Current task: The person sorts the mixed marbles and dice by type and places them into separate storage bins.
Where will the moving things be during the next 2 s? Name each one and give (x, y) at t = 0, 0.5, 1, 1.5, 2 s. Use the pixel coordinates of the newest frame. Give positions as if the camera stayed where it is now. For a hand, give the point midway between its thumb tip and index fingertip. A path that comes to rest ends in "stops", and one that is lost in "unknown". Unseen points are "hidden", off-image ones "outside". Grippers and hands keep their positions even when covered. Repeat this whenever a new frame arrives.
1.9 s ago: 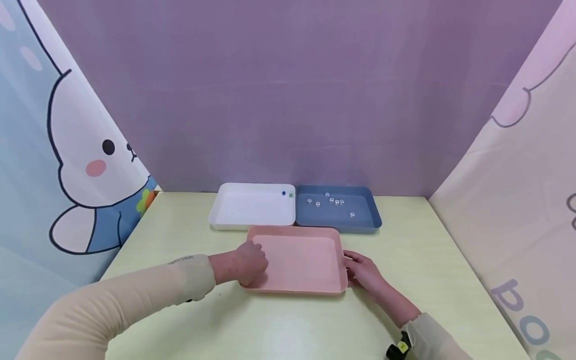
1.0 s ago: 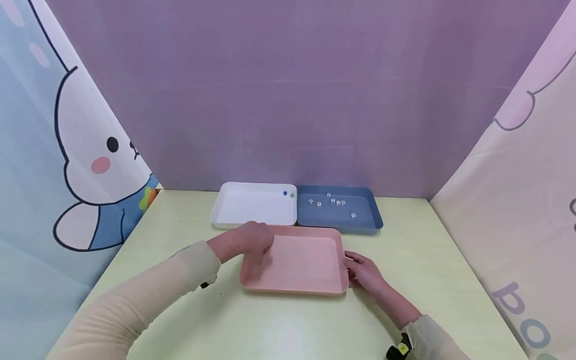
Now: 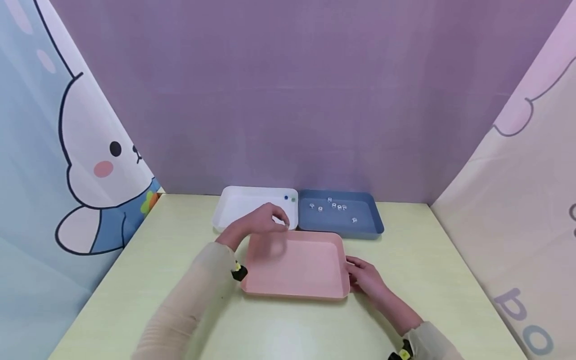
dark green glass marble: (287, 226) (295, 210) (294, 205) (294, 209) hidden
left hand: (287, 228) (295, 212) (293, 206) (294, 211) (295, 214)

